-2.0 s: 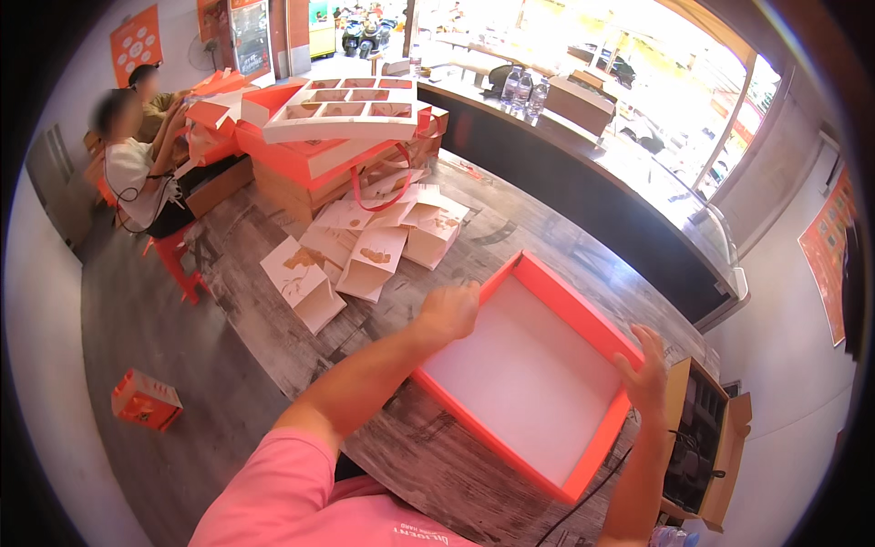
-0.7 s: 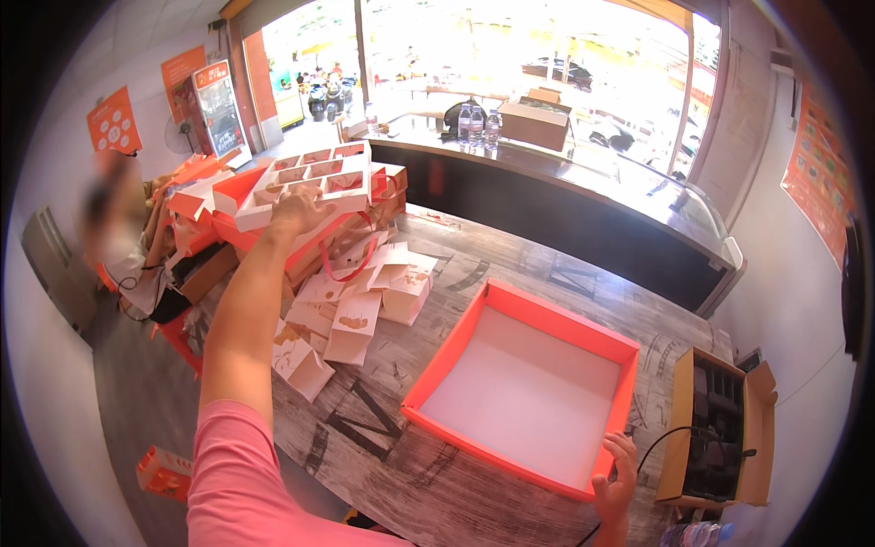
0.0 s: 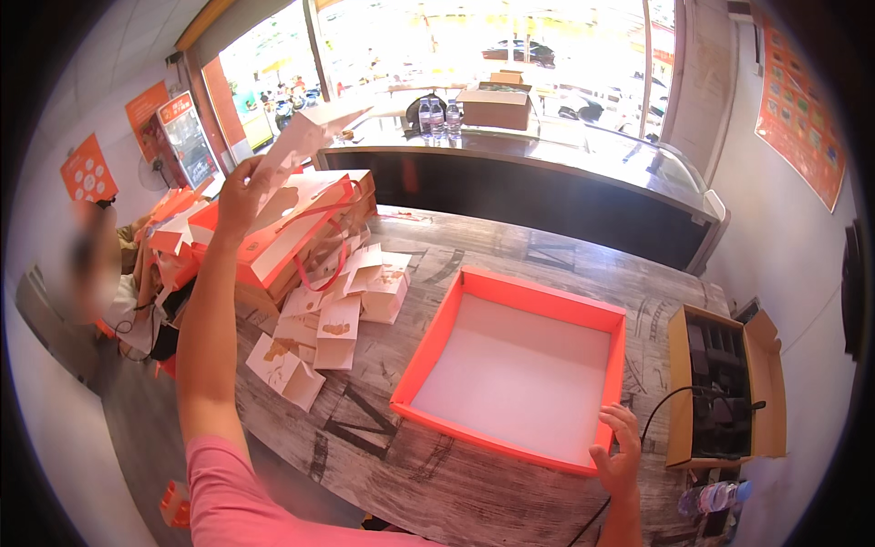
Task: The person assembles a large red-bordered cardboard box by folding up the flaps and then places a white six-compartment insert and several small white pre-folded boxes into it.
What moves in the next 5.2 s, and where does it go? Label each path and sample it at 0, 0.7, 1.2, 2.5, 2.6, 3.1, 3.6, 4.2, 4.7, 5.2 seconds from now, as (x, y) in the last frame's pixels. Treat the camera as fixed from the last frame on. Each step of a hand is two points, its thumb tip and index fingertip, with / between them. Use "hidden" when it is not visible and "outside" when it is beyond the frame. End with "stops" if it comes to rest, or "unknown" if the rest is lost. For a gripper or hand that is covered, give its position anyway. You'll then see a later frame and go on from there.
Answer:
white compartment insert: (298, 148) (522, 338) (509, 337) (528, 360) stops
left hand: (267, 170)/(268, 161) (411, 339)/(427, 338) (402, 340)/(419, 334) (432, 343)/(442, 317) (428, 340)/(437, 318) (434, 406)/(441, 379) (468, 350)/(469, 310) (544, 409)/(557, 359) (599, 378)/(604, 337) (570, 366)/(572, 318)
right hand: (588, 448)/(601, 417) (648, 415)/(648, 394) (587, 438)/(608, 404) (581, 455)/(601, 428) (583, 452)/(601, 429) (580, 449)/(591, 433) (564, 454)/(584, 428) (554, 457)/(573, 432) stops

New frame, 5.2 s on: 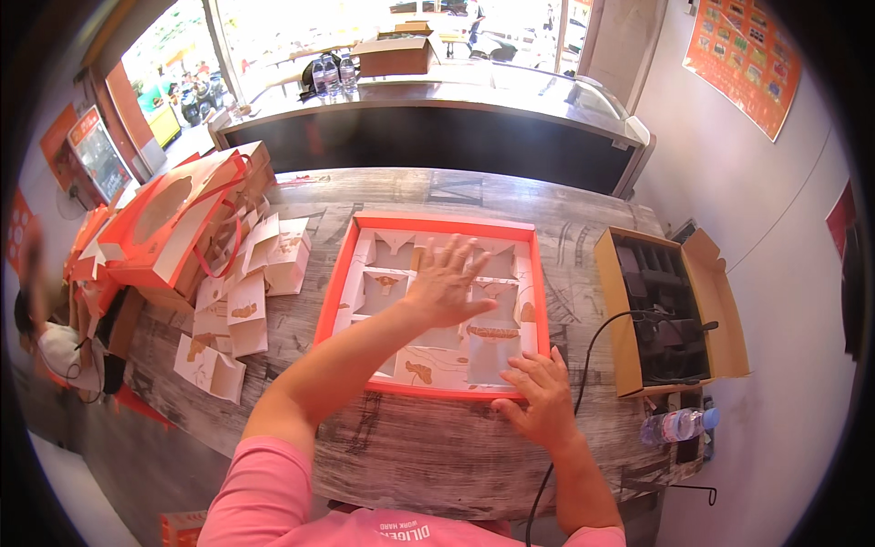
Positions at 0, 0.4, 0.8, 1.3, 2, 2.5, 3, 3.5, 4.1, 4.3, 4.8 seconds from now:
white compartment insert: (437, 306) (436, 305) (437, 304) (430, 304) (418, 300) stops
small white box with gold print: (209, 368) (209, 368) (209, 368) (209, 368) (209, 368) (207, 371) (346, 322) (420, 353) (424, 332) (423, 331) (424, 343)
left hand: (490, 305)/(483, 254) (450, 293)/(436, 248) (415, 290)/(395, 248) (425, 336)/(418, 288) (194, 377)/(185, 334) (202, 395)/(190, 341) (363, 373)/(306, 289) (407, 350)/(393, 302) (403, 290)/(410, 278) (405, 290)/(407, 280) (416, 297)/(410, 290)
right hand: (494, 403)/(507, 376) (493, 404)/(504, 375) (493, 400)/(504, 372) (494, 400)/(502, 374) (506, 394)/(508, 380) (506, 394)/(511, 378) (465, 425)/(474, 384) (439, 379)/(453, 312) (448, 321)/(462, 278) (447, 313)/(471, 275) (462, 309)/(461, 301)

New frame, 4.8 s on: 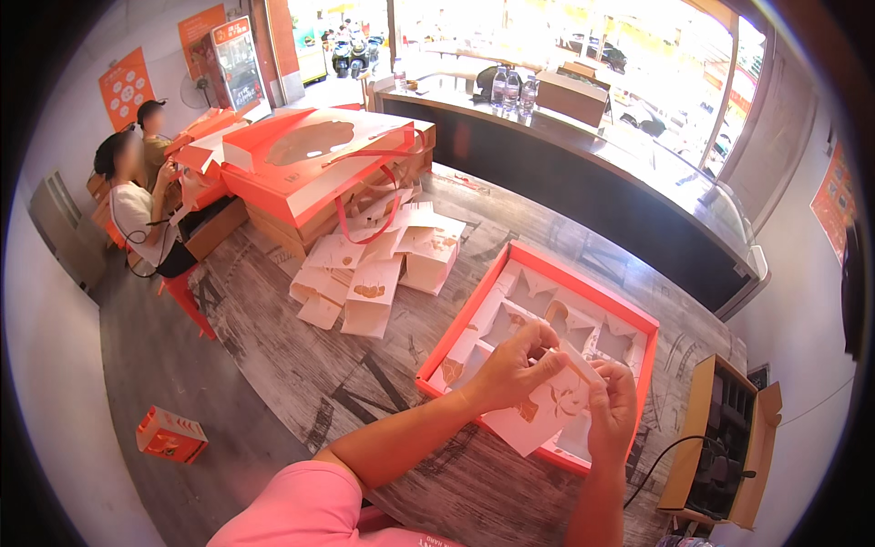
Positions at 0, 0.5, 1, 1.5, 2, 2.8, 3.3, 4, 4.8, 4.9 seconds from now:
small white box with gold print: (544, 401) (544, 409) (552, 413) (550, 418) (543, 422) (554, 427) (557, 430) (567, 444) (571, 437) (572, 434)
left hand: (562, 357)/(554, 346) (555, 355)/(559, 347) (559, 359)/(574, 358) (550, 371)/(570, 367) (550, 369)/(565, 368) (551, 369)/(564, 371) (548, 369)/(562, 373) (538, 411)/(563, 388) (558, 384)/(578, 370) (564, 395)/(581, 368)

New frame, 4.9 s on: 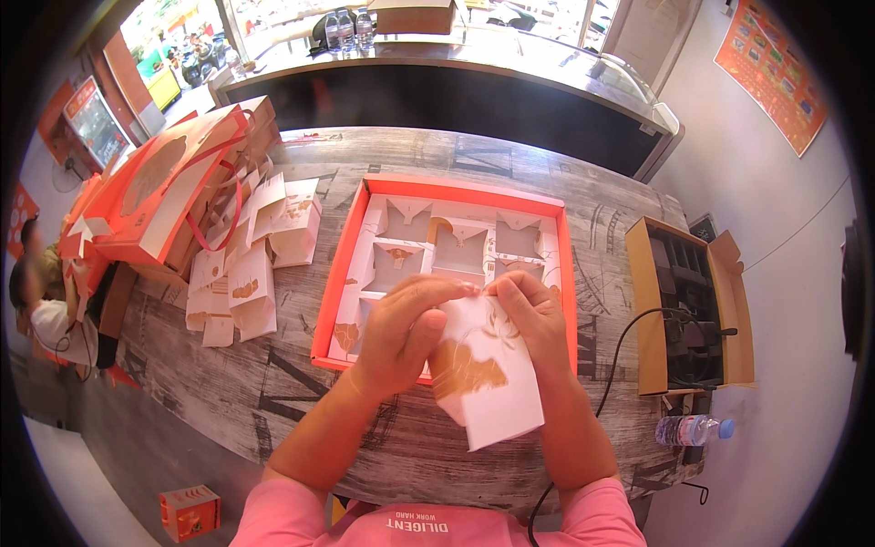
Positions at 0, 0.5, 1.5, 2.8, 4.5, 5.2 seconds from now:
small white box with gold print: (484, 366) (456, 290) (462, 331) (458, 370) (462, 374) (449, 387)
left hand: (449, 329)/(467, 288) (434, 297)/(413, 246) (434, 320)/(441, 304) (442, 376)/(425, 343) (447, 394)/(437, 348) (396, 372)/(436, 355)
right hand: (506, 282)/(493, 292) (500, 287)/(491, 257) (486, 325)/(495, 300) (477, 381)/(492, 355) (481, 378)/(497, 362) (463, 412)/(489, 341)

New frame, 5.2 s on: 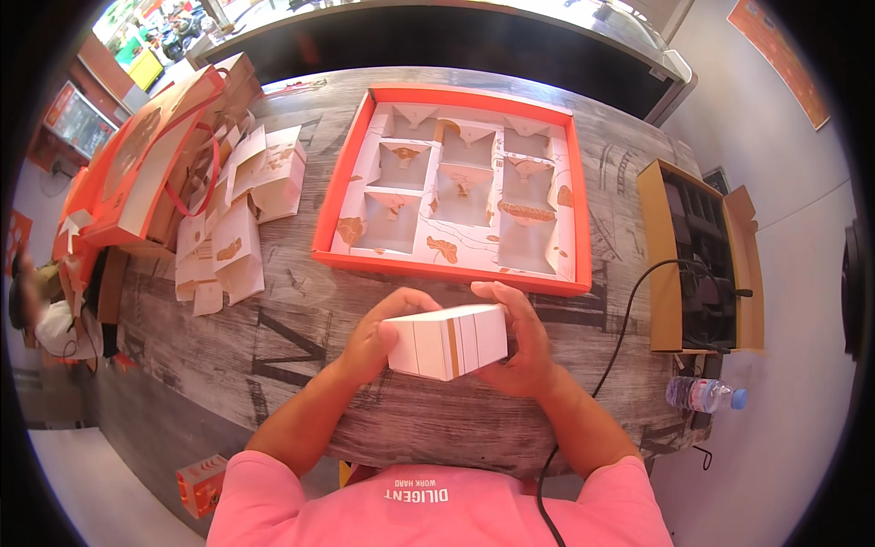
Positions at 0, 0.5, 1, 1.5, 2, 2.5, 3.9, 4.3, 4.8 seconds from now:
small white box with gold print: (446, 342) (462, 298) (447, 313) (396, 200) (404, 218) (390, 221) (346, 225) stops
small white box with gold print: (238, 253) (238, 253) (238, 253) (238, 253) (238, 253) (238, 253) (387, 271) (451, 326) (443, 357)
left hand: (385, 327)/(433, 304) (435, 353)/(400, 287) (439, 347)/(418, 317) (367, 242)/(359, 203) (373, 242)/(378, 206) (375, 241)/(385, 218) (329, 303)/(362, 273) (417, 341)/(427, 271) (424, 335)/(425, 308)
right hand: (463, 368)/(489, 288) (474, 341)/(505, 281) (447, 368)/(483, 314) (473, 324)/(486, 285) (469, 324)/(482, 284) (473, 324)/(483, 285) (465, 348)/(477, 286) (491, 334)/(490, 292) (476, 349)/(478, 309)

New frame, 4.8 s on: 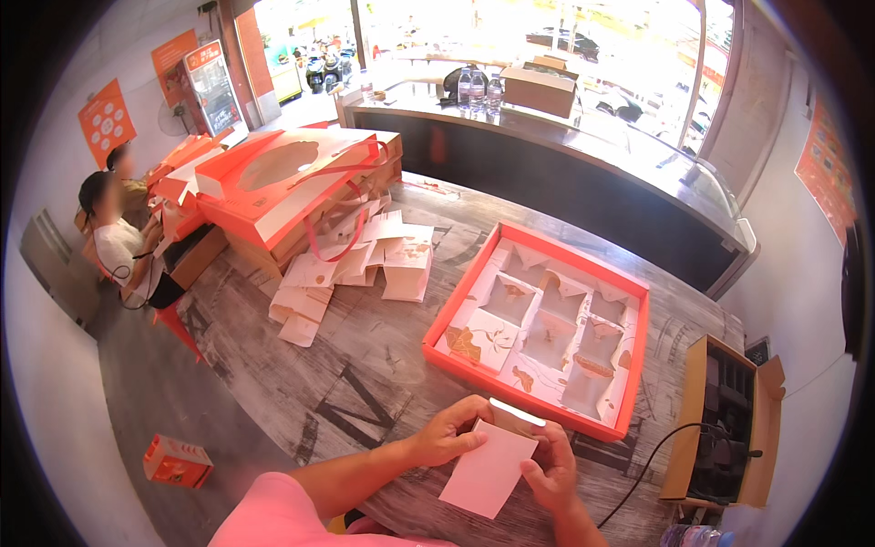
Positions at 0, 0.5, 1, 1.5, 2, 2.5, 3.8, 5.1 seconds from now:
small white box with gold print: (491, 461) (486, 454) (478, 469) (478, 471) (475, 471) (479, 468) (500, 433) (503, 446)
right hand: (520, 462)/(532, 431) (513, 457)/(531, 434) (515, 461)/(520, 450) (517, 463)/(526, 457) (508, 464)/(519, 458) (495, 471)/(514, 443) (506, 462)/(537, 422) (523, 456)/(526, 450)

